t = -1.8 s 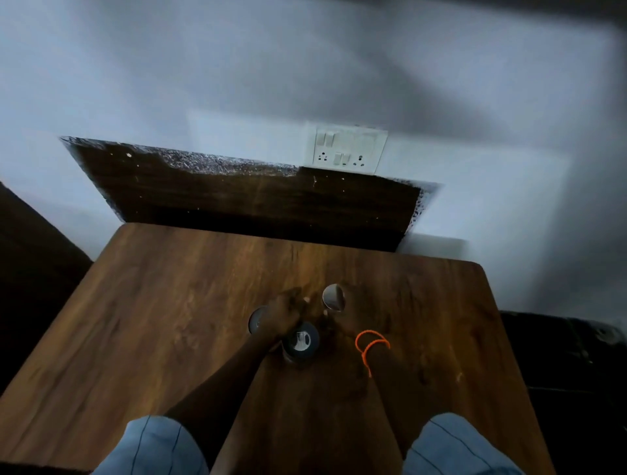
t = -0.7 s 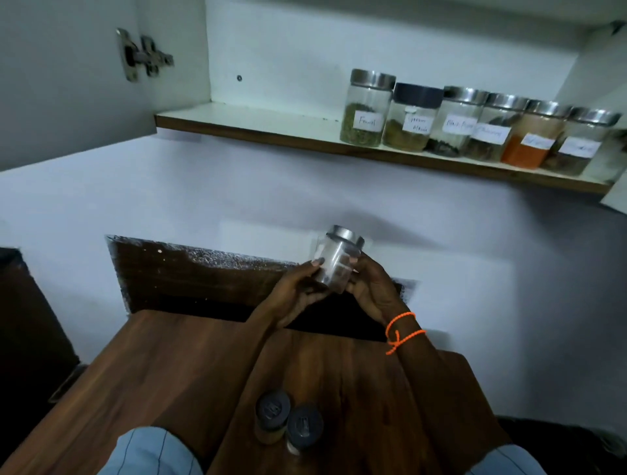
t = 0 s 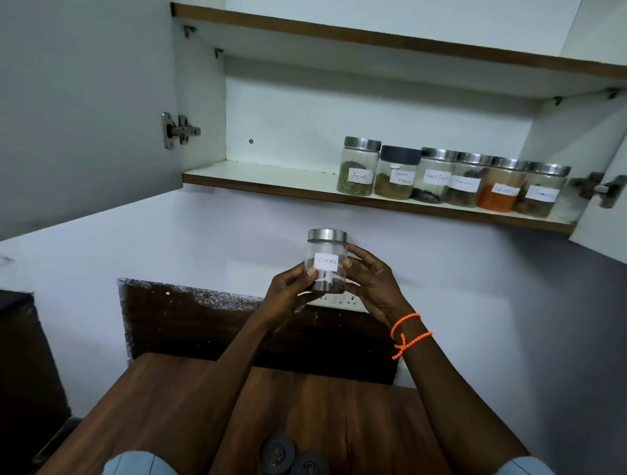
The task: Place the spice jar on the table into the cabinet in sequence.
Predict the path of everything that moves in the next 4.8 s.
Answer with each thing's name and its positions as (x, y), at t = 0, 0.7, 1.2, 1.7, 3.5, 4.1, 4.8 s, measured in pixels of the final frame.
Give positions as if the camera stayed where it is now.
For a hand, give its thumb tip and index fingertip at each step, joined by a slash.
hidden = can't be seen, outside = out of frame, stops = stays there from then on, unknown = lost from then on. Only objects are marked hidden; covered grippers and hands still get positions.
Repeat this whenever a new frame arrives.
steel-lid cloves jar: (326, 261) (313, 196) (316, 167) (320, 164) stops
dark-lid black pepper jar: (309, 465) (309, 465) (309, 465) (309, 465) (320, 328) (302, 245) (270, 153)
left hand: (318, 270)/(321, 264) (306, 210)/(303, 188) (307, 166)/(300, 175) (295, 173)/(285, 158) (304, 338)/(308, 331) (286, 259)/(282, 248) (263, 169)/(254, 156)
right hand: (342, 259)/(342, 246) (334, 195)/(338, 179) (330, 177)/(328, 172) (334, 212)/(333, 198) (330, 338)/(337, 323) (320, 256)/(323, 244) (293, 164)/(286, 178)

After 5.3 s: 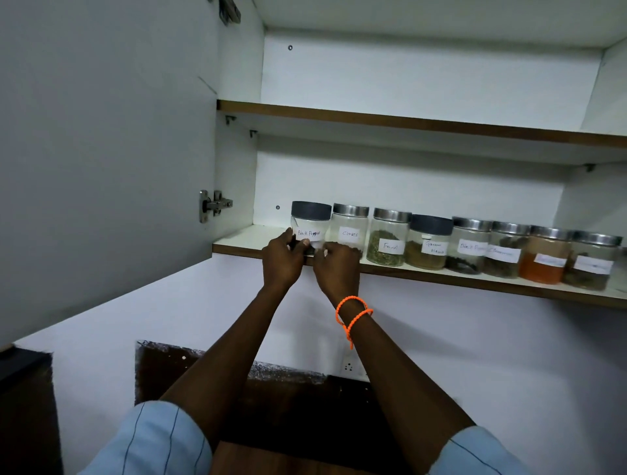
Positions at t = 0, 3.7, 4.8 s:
dark-lid coriander powder jar: hidden (269, 244) (272, 223)
left hand: (304, 239)/(303, 241) (267, 257)/(259, 245) (256, 227)/(243, 227)
right hand: (323, 248)/(320, 258) (296, 252)/(292, 252) (289, 252)/(287, 253)

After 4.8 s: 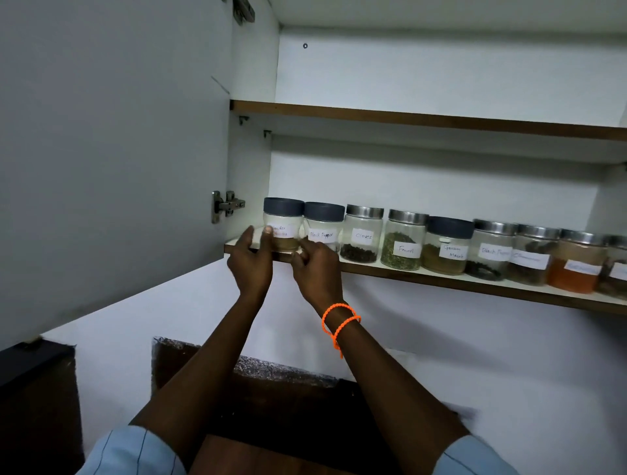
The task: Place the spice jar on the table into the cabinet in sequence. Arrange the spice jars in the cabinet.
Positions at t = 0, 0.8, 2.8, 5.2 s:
steel-lid red chilli powder jar: (577, 261) (577, 261) (546, 244) (541, 244)
steel-lid cinnamon jar: (615, 267) (615, 267) (579, 249) (577, 250)
left hand: (267, 228)/(254, 228) (571, 263)/(552, 253) (552, 273)/(536, 261) (495, 262)/(484, 252)
right hand: (300, 255)/(298, 255) (610, 296)/(604, 290) (581, 271)/(591, 262) (512, 270)/(528, 251)

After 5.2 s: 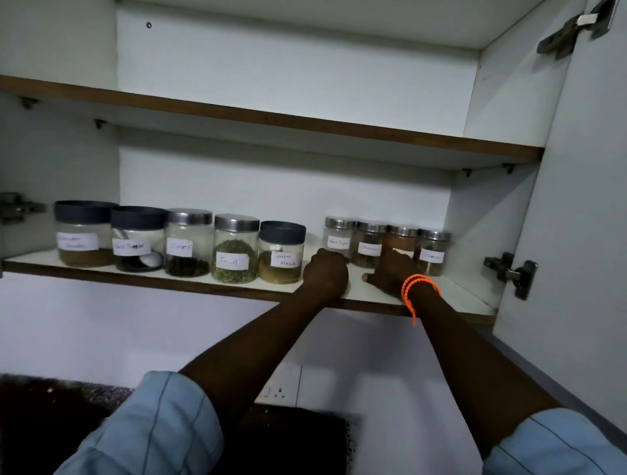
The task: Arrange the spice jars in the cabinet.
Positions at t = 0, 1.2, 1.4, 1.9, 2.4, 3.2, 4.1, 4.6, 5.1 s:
steel-lid cloves jar: (187, 243) (187, 243) (187, 243) (187, 243) (187, 243) (193, 241) (238, 226) stops
dark-lid black pepper jar: (138, 239) (138, 239) (138, 239) (138, 239) (138, 239) (148, 234) (208, 226) stops
steel-lid green fennel jar: (235, 249) (259, 237) (265, 233) (272, 230) stops
dark-lid garam masala jar: (280, 253) (295, 242) (298, 238) (303, 236) stops
left hand: (342, 269)/(337, 258) (272, 258)/(243, 241) (275, 254)/(247, 238) (270, 262)/(249, 236) (271, 262)/(256, 260) (158, 262)/(125, 236) (213, 242)/(201, 235) (195, 247)/(197, 243) (107, 236)/(113, 235)
right hand: (361, 276)/(383, 255) (275, 250)/(307, 258) (279, 249)/(309, 252) (294, 254)/(318, 250) (274, 268)/(299, 265) (170, 261)/(213, 256) (216, 241)/(249, 236) (224, 253)/(250, 246) (148, 268)/(166, 256)

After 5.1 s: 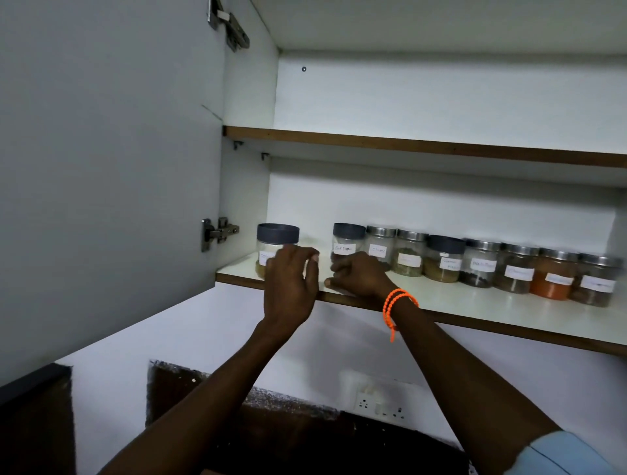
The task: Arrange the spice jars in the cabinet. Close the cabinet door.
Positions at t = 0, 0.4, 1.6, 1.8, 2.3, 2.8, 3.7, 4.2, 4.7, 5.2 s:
dark-lid coriander powder jar: (275, 247) (283, 251) (316, 240) stops
left hand: (312, 258)/(314, 256) (281, 257)/(271, 258) (307, 257)/(296, 253) (312, 262)/(301, 258) (420, 281)/(416, 284) outside unknown
right hand: (325, 284)/(333, 274) (288, 270)/(300, 271) (314, 260)/(327, 252) (320, 268)/(332, 269) (445, 291)/(456, 300) outside unknown

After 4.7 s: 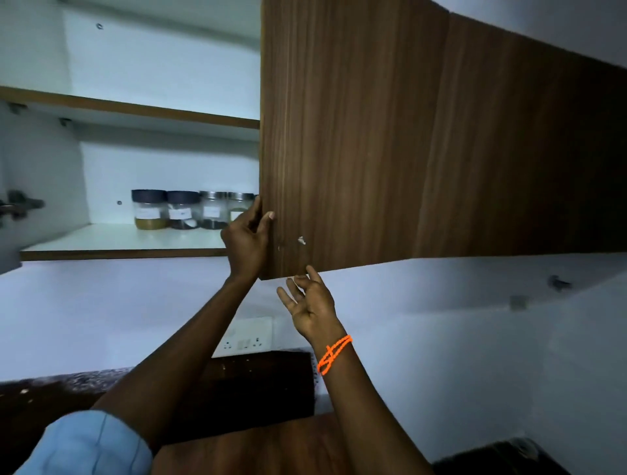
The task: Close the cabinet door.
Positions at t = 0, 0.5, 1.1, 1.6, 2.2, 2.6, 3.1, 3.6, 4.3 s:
right-hinged wooden cabinet door: (348, 137) (338, 135) (333, 141) stops
left-hinged wooden cabinet door: (8, 186) (8, 186) (8, 186) (8, 186) outside outside (124, 125) (130, 128) (119, 111)
left hand: (272, 213)/(257, 196) (245, 211)/(255, 211) (160, 248)/(156, 232) outside unknown
right hand: (292, 284)/(303, 269) (278, 283)/(292, 256) (206, 287)/(207, 271) outside unknown

